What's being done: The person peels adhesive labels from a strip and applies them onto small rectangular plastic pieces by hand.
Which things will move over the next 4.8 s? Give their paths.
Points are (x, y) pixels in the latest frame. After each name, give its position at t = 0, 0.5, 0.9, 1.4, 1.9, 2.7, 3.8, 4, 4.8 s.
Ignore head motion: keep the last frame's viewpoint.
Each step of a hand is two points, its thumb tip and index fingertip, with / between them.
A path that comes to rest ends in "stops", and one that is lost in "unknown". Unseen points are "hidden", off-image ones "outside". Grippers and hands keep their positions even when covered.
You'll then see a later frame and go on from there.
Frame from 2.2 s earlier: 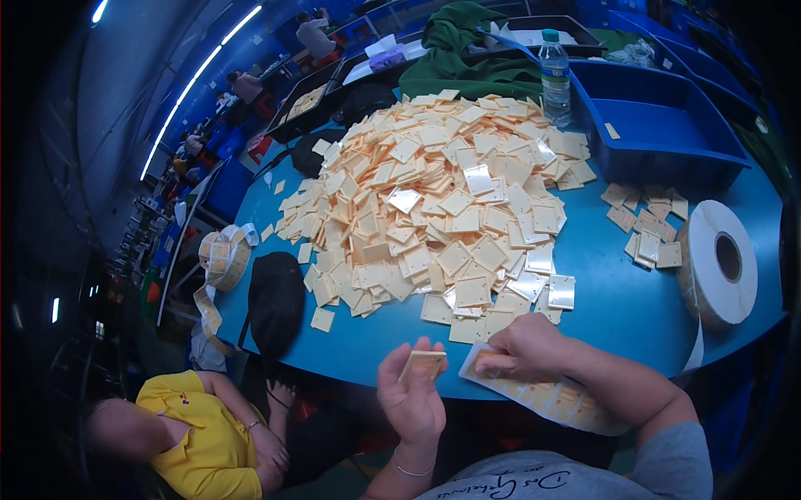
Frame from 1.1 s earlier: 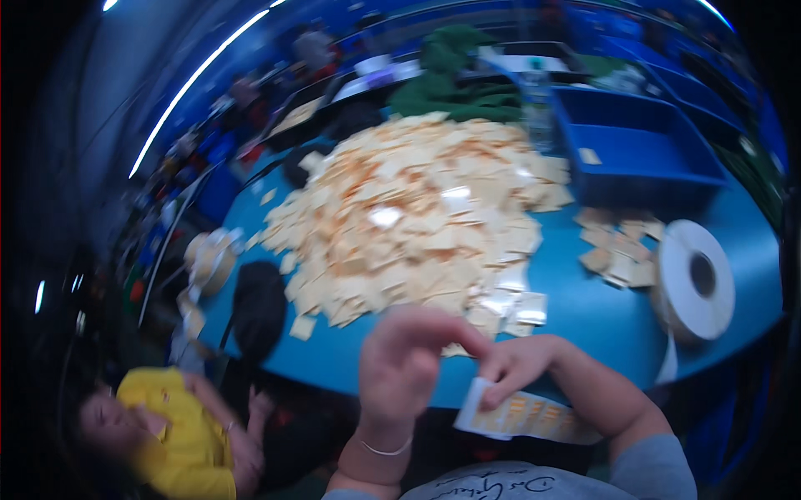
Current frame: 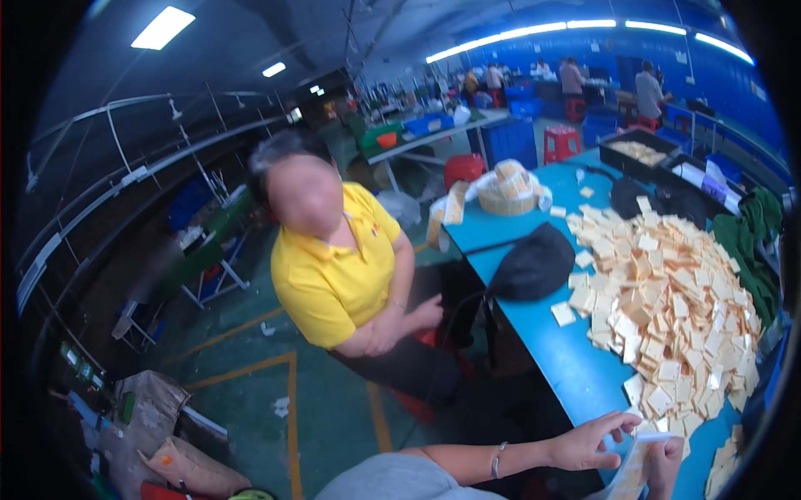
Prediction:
strip of yellow adhesive labels: (632, 472) (614, 487) (616, 492) (616, 491) (622, 490) (618, 486) (632, 489) stops
cream rectangular plastic piece: hidden hidden hidden hidden hidden hidden (634, 392) (642, 423) (630, 418)
left hand: (621, 456)/(638, 419) (629, 445)/(630, 438) (637, 443)/(629, 444) (629, 432)/(629, 427) (636, 429)/(633, 430) (634, 430)/(631, 435) (631, 397)/(640, 379) (639, 428)/(651, 411) (617, 416)/(634, 403)
right hand: (656, 445)/(658, 449) (642, 441)/(646, 443) (648, 437)/(646, 449) (639, 435)/(633, 434) (642, 435)/(634, 442) (648, 433)/(643, 434) (651, 433)/(641, 434) (652, 434)/(642, 432) (640, 438)/(627, 442)

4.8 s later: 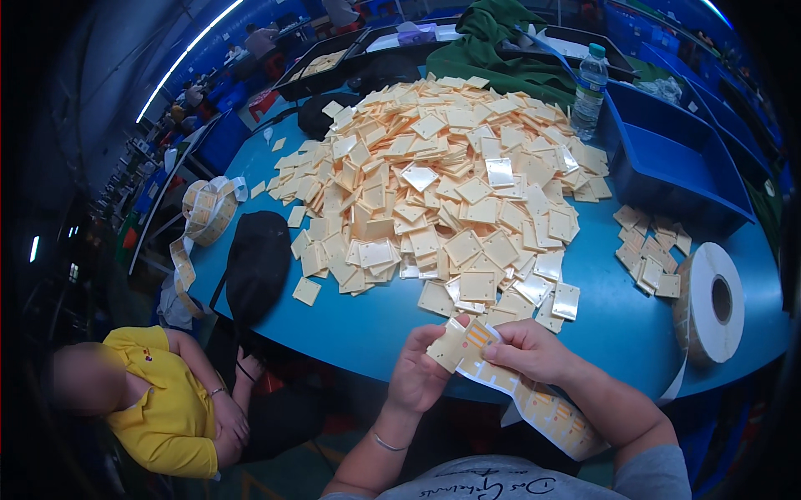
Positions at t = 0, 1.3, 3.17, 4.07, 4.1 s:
cream rectangular plastic piece: (448, 346) (465, 350) (464, 353) hidden hidden
left hand: (425, 364)/(442, 323) (446, 373)/(460, 336) (446, 379)/(459, 339) unknown

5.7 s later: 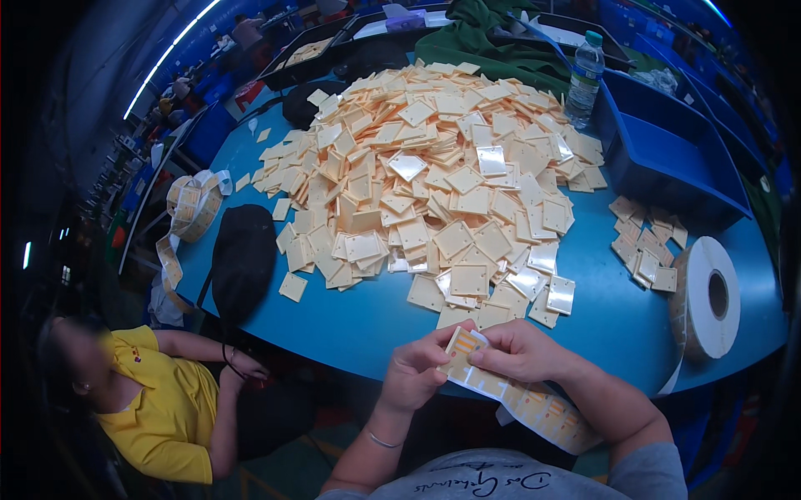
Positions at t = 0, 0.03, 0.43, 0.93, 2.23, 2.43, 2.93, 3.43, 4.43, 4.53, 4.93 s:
strip of yellow adhesive labels: (518, 399) (519, 399) (517, 407) (511, 410) (507, 406) (510, 383) (506, 379) (518, 378) (517, 385) (509, 390) (509, 396)
cream rectangular plastic piece: (461, 352) (461, 352) (446, 355) (433, 362) (554, 230) (600, 243) stops
left hand: (443, 380)/(451, 364) (442, 379)/(451, 361) (449, 359)/(437, 339) (425, 359)/(421, 342) (543, 246)/(544, 206) (513, 245)/(517, 218) (476, 336)/(471, 313) (476, 335)/(481, 328) (475, 335)/(478, 336) (467, 336)/(469, 336) (458, 338)/(462, 342)
right hand: (476, 356)/(471, 363) (475, 356)/(470, 362) (469, 367)/(471, 370) (464, 378)/(493, 373) (509, 386)/(507, 387) (506, 353)/(507, 360) (488, 327)/(495, 334) (496, 318)/(516, 331) (497, 329)/(500, 335) (488, 332)/(492, 337) (482, 340)/(487, 344)

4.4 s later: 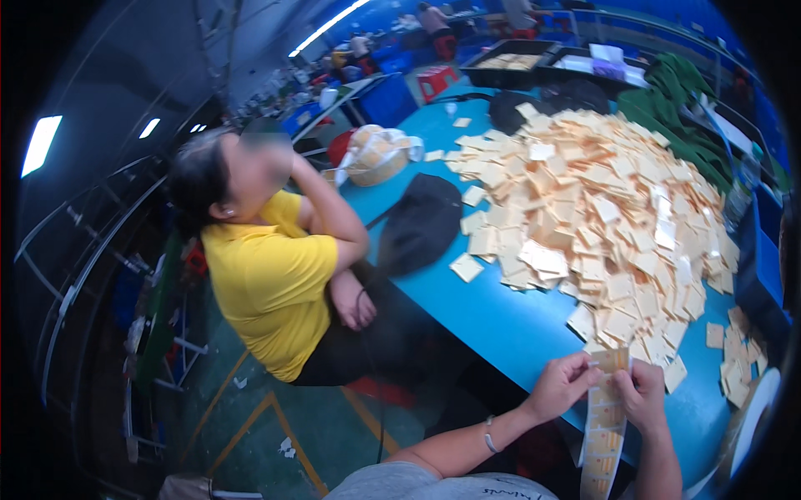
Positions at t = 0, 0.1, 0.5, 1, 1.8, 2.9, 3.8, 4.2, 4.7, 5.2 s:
cream rectangular plastic piece: hidden hidden hidden hidden hidden hidden (602, 380) (593, 367) stops
left hand: (595, 371)/(595, 373) (589, 369)/(588, 371) (585, 367)/(584, 373) (590, 366)/(588, 371) (569, 331)/(564, 313) (556, 297)/(564, 288) (599, 390)/(611, 368) (584, 375)/(598, 352) (583, 372)/(596, 348) (579, 375)/(595, 345)

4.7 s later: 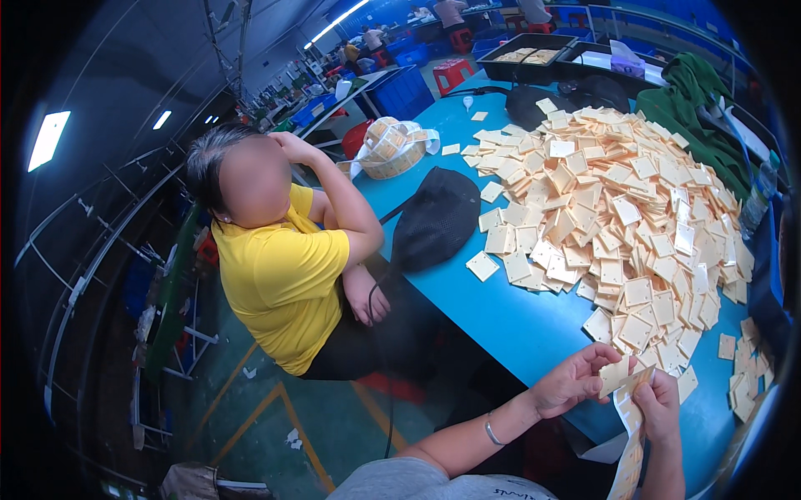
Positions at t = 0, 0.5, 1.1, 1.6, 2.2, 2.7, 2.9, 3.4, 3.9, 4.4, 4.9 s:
cream rectangular plastic piece: (613, 375) (612, 377) (604, 382) (605, 384) (604, 385) (604, 385) (604, 384) (604, 386) (602, 387) stops
left hand: (603, 382)/(617, 358) (599, 384)/(616, 354) (589, 397)/(608, 363) stops
right hand: (640, 382)/(631, 390) (632, 389)/(623, 395) (618, 394)/(610, 407) (617, 395)/(608, 408) (617, 396)/(607, 409) stops

